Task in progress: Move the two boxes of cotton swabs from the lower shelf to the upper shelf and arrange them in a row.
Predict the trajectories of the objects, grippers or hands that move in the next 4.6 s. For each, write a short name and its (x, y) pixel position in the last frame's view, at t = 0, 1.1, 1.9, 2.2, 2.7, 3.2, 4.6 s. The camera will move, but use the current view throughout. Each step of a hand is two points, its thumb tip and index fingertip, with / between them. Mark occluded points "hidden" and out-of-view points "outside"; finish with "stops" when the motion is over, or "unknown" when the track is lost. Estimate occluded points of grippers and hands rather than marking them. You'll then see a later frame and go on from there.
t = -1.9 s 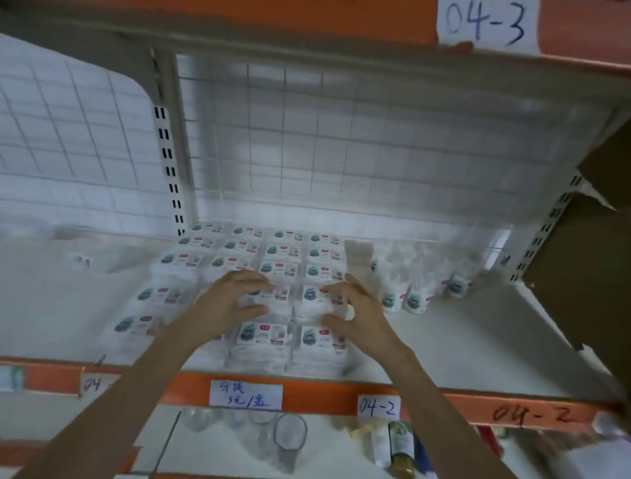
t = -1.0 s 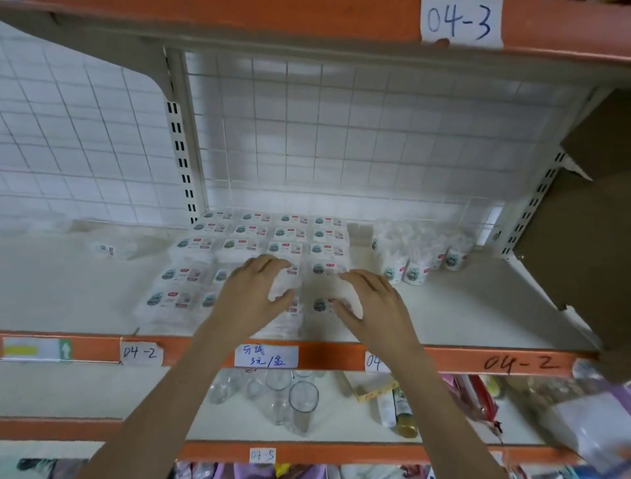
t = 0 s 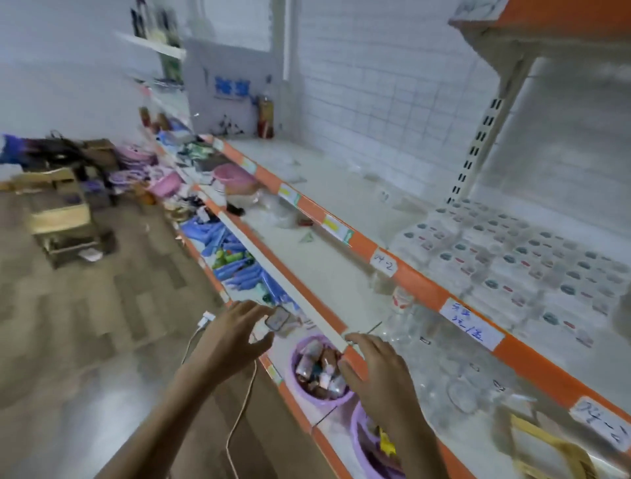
flat clear cotton swab box: hidden (287, 177) (287, 177) (290, 170) (285, 166) (283, 164) (332, 273)
flat clear cotton swab box: hidden (309, 190) (309, 190) (316, 181) (310, 189) (309, 184) (329, 352)
left hand: (270, 336)/(271, 321) (238, 159)/(244, 152) (278, 153)/(292, 149) (277, 158)/(287, 146) (277, 142)/(280, 148) (263, 153)/(283, 148) (310, 278)/(354, 264)
right hand: (338, 354)/(339, 331) (270, 172)/(273, 167) (288, 166)/(294, 155) (294, 150)/(297, 152) (295, 156)/(293, 160) (280, 165)/(298, 155) (299, 333)/(340, 328)

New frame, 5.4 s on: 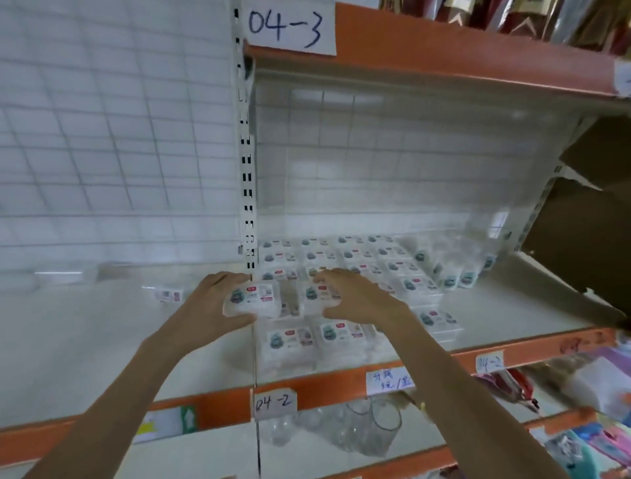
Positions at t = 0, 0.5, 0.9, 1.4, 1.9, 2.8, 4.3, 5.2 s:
flat clear cotton swab box: (252, 298) (286, 300) stops
flat clear cotton swab box: (319, 295) (334, 296) stops
flat clear cotton swab box: outside outside outside outside outside outside outside (29, 451)
flat clear cotton swab box: (9, 282) (9, 282) (9, 282) (9, 282) (9, 282) (9, 282) outside outside
left hand: (257, 315)/(251, 274) (290, 316)/(283, 278) (295, 316)/(281, 274) (194, 455)/(167, 416) outside outside outside outside/(56, 401)
right hand: (323, 307)/(312, 272) (340, 304)/(332, 281) (341, 307)/(332, 281) (258, 436)/(243, 397) outside outside outside outside/(103, 478)

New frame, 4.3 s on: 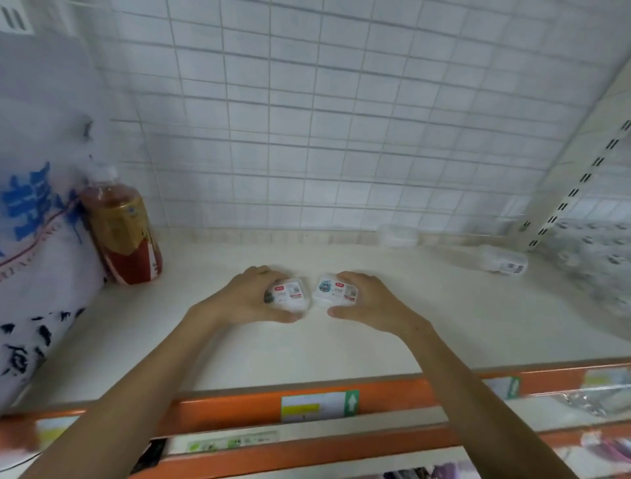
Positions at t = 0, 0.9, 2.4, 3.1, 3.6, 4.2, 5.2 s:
flat clear cotton swab box: (287, 294) (625, 394) outside outside outside outside hidden
flat clear cotton swab box: (336, 290) outside outside outside outside outside hidden
left hand: (297, 315)/(292, 291) (616, 418)/(607, 356) outside outside outside outside (552, 419)/(498, 385)
right hand: (328, 310)/(336, 273) outside outside outside outside outside (572, 349)/(556, 326)

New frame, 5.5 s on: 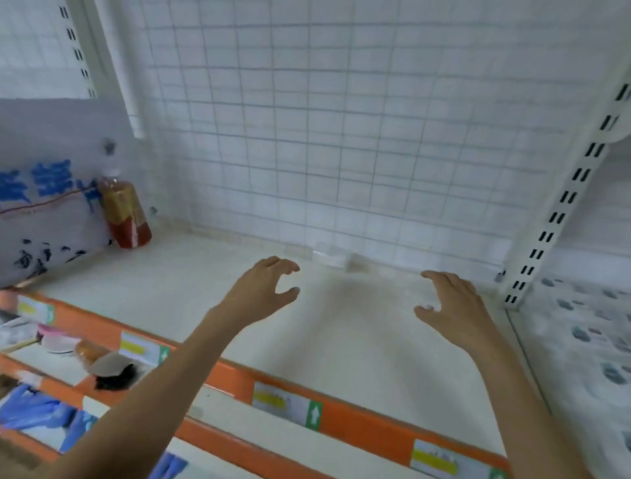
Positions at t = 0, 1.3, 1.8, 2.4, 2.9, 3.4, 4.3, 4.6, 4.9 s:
round cotton swab tub: (332, 257) (299, 263) (299, 263) (294, 265) (303, 270) (502, 426) hidden outside outside
round cotton swab tub: (426, 294) (344, 280) (342, 274) (340, 276) (359, 292) outside hidden hidden hidden
left hand: (298, 287)/(298, 266) (311, 262)/(321, 241) (290, 262)/(305, 250) (294, 259)/(307, 243) (315, 258)/(317, 255) (534, 401)/(529, 398) unknown
right hand: (416, 303)/(422, 269) (338, 278)/(358, 257) (328, 269)/(353, 258) (332, 269)/(350, 258) (356, 274)/(370, 273) outside unknown

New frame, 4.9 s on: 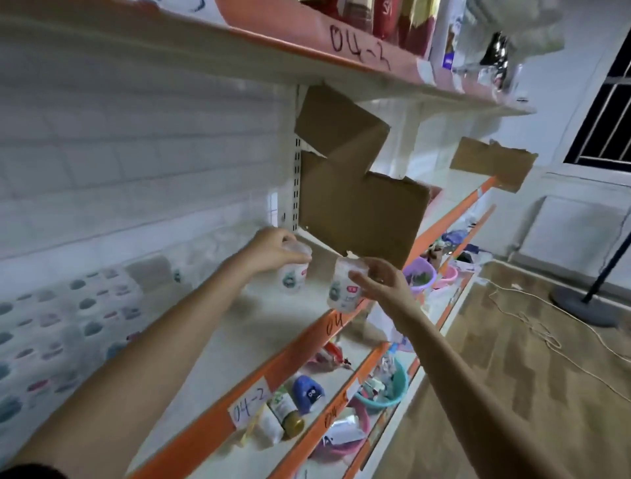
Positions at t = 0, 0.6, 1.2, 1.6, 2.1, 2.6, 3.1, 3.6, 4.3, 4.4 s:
round cotton swab tub: (294, 267) (273, 252) (267, 261) stops
round cotton swab tub: (346, 284) (287, 252) (282, 254) (282, 253) (284, 253) (284, 253) (285, 263) (282, 260) (279, 255) (279, 255)
left hand: (314, 258)/(300, 244) (287, 243)/(262, 240) (265, 255)/(257, 244) (267, 252)/(257, 240) (268, 250)/(255, 239) (268, 252)/(253, 240) (215, 267)/(203, 254) (215, 278)/(206, 264) (189, 257)/(180, 267) (188, 259)/(180, 269)
right hand: (351, 275)/(355, 266) (285, 250)/(278, 238) (277, 249)/(268, 232) (277, 247)/(268, 231) (276, 246)/(268, 232) (275, 247)/(269, 233) (239, 259)/(226, 248) (234, 270)/(222, 259) (269, 236)/(265, 226) (270, 241)/(264, 227)

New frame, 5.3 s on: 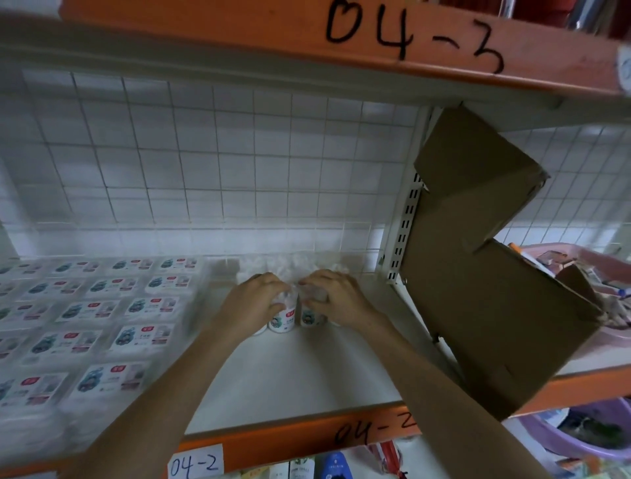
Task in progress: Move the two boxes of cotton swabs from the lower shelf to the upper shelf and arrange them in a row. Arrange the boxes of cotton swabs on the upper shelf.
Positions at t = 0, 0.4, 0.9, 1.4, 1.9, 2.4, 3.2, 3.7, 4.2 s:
round cotton swab tub: hidden hidden (255, 323) (254, 317) (252, 311) stops
left hand: (284, 300)/(291, 282) (284, 301)/(291, 284) (309, 292)/(309, 269) (319, 298)/(315, 279) (256, 298)/(262, 282) (259, 297)/(259, 271) outside outside outside
right hand: (304, 300)/(302, 280) (316, 291)/(311, 271) (341, 295)/(339, 281) (342, 296)/(338, 283) (285, 303)/(282, 287) (267, 302)/(271, 286) (156, 406)/(148, 358) (104, 434)/(147, 349) (109, 433)/(144, 353)

